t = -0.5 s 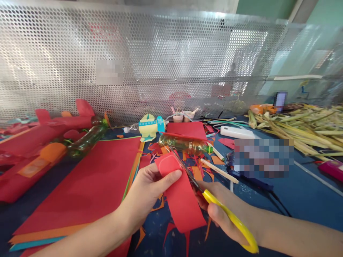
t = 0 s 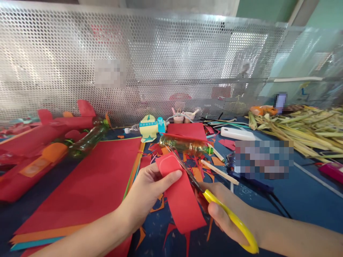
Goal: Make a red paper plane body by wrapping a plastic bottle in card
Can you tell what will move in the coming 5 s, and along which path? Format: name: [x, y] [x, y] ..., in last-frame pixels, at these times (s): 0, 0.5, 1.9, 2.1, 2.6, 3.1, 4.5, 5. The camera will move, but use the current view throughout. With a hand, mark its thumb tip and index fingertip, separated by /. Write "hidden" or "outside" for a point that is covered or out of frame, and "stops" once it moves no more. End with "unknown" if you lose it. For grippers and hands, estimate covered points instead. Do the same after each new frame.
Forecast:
red card strip with rounded ends: [180, 193] [178, 190] [156, 161] [153, 164] [152, 162] [156, 165] [148, 174] [151, 176]
scissors with yellow and red handles: [206, 194] [206, 192] [211, 182] [210, 181] [208, 181] [209, 179] [208, 202] hidden
left hand: [183, 170]/[184, 171] [182, 171]/[182, 170] [167, 152]/[167, 157] [166, 151]/[166, 156] [165, 150]/[164, 155] [194, 196]/[193, 204] [166, 169]/[169, 188] [171, 172]/[171, 192]
right hand: [204, 206]/[202, 212] [205, 202]/[205, 210] [209, 191]/[215, 195] [209, 188]/[215, 193] [205, 187]/[216, 194] [207, 184]/[215, 199] [219, 232]/[194, 211] unknown

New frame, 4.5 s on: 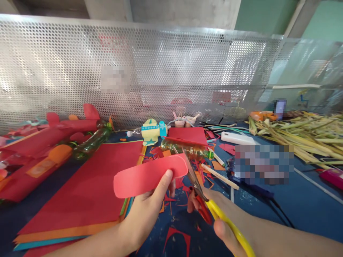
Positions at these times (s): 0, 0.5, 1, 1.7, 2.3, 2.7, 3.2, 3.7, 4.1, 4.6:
red card strip with rounded ends: [151, 176] [153, 178] [149, 180] [147, 179] [148, 165] [149, 164] [152, 157] [153, 152] [154, 149] [158, 151]
scissors with yellow and red handles: [208, 203] hidden hidden [209, 198] [209, 196] stops
left hand: [168, 172]/[170, 190] [173, 174]/[173, 194] [171, 175]/[172, 196] [169, 174]/[171, 194] [165, 167]/[164, 180] [164, 165]/[164, 176] [162, 161]/[162, 171] [162, 159]/[163, 165] [163, 157]/[165, 162] [168, 160]/[170, 160]

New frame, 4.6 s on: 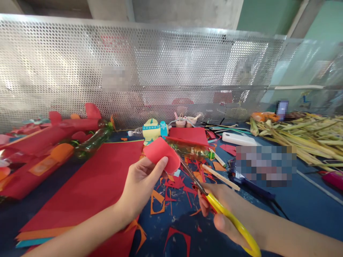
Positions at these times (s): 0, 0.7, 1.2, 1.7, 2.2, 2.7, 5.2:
red card strip with rounded ends: [159, 151] [162, 154] [163, 155] [176, 163] [173, 167] [185, 171] [186, 198]
scissors with yellow and red handles: [208, 196] [208, 194] [208, 193] [209, 177] [213, 169] [223, 156] [206, 194]
left hand: [169, 160]/[171, 160] [172, 162]/[173, 169] [171, 162]/[175, 170] [186, 180]/[184, 176] [166, 153]/[165, 146] [162, 147]/[166, 147] [182, 170]/[182, 168]
right hand: [217, 221]/[210, 214] [209, 210]/[212, 209] [207, 206]/[212, 206] [190, 192]/[205, 188] [197, 184]/[206, 181] [206, 168]/[212, 165] [200, 205]/[188, 208]

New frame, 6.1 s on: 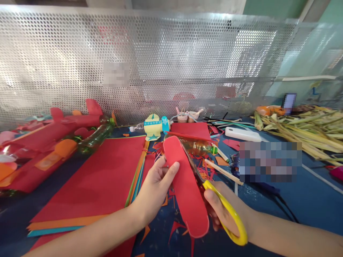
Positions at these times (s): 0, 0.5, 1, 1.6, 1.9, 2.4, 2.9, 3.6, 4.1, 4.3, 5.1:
red card strip with rounded ends: [186, 186] [187, 189] [190, 194] [181, 185] [177, 182] [185, 173] [189, 172] [197, 182] [199, 178] [192, 170] [188, 163]
scissors with yellow and red handles: [206, 184] [205, 186] [205, 179] [204, 174] [199, 182] [208, 190] stops
left hand: [182, 162]/[182, 157] [184, 165]/[184, 164] [191, 169]/[189, 170] [182, 161]/[181, 163] [177, 156]/[177, 158] [188, 170]/[191, 179] [193, 177]/[197, 181] [203, 190]/[201, 196] [202, 192]/[202, 201] [198, 184]/[199, 189] [199, 186]/[197, 185]

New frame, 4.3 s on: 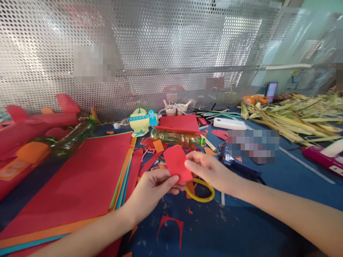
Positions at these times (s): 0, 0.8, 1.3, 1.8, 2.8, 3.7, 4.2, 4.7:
red card strip with rounded ends: [177, 165] [173, 158] [170, 155] [172, 159] [171, 156] [177, 158] [169, 154] [174, 155]
left hand: [184, 178]/[186, 182] [184, 180]/[184, 179] [178, 172]/[178, 170] [179, 179]/[179, 176] [179, 176]/[178, 170] [181, 182]/[180, 181] [177, 174]/[174, 183] [175, 173]/[178, 179]
right hand: [181, 166]/[182, 168] [180, 177]/[186, 176] [183, 169]/[187, 174] [180, 178]/[188, 180] [184, 166]/[185, 169] [181, 180]/[177, 176] [184, 168]/[187, 169] [183, 164]/[184, 159]

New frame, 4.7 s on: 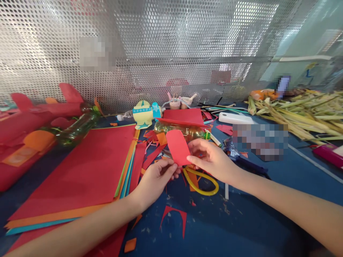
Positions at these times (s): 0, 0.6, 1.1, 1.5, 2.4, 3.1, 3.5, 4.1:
red card strip with rounded ends: [178, 148] [178, 150] [177, 154] [182, 161] [181, 159] [163, 156] [158, 151] [138, 139]
scissors with yellow and red handles: [191, 172] [191, 172] [191, 172] [191, 172] [191, 172] [190, 169] [188, 168] [193, 150]
left hand: [179, 165]/[182, 171] [178, 166]/[169, 148] [179, 162]/[172, 158] [172, 158]/[171, 158] [170, 150]/[167, 143] [168, 150]/[164, 141] [162, 146]/[163, 140] [146, 130]/[142, 120]
right hand: [187, 157]/[188, 152] [189, 158]/[190, 152] [189, 159]/[191, 159] [195, 153]/[198, 157] [195, 154]/[189, 153] [188, 166]/[198, 165] [193, 174]/[198, 171] [189, 166]/[195, 163]

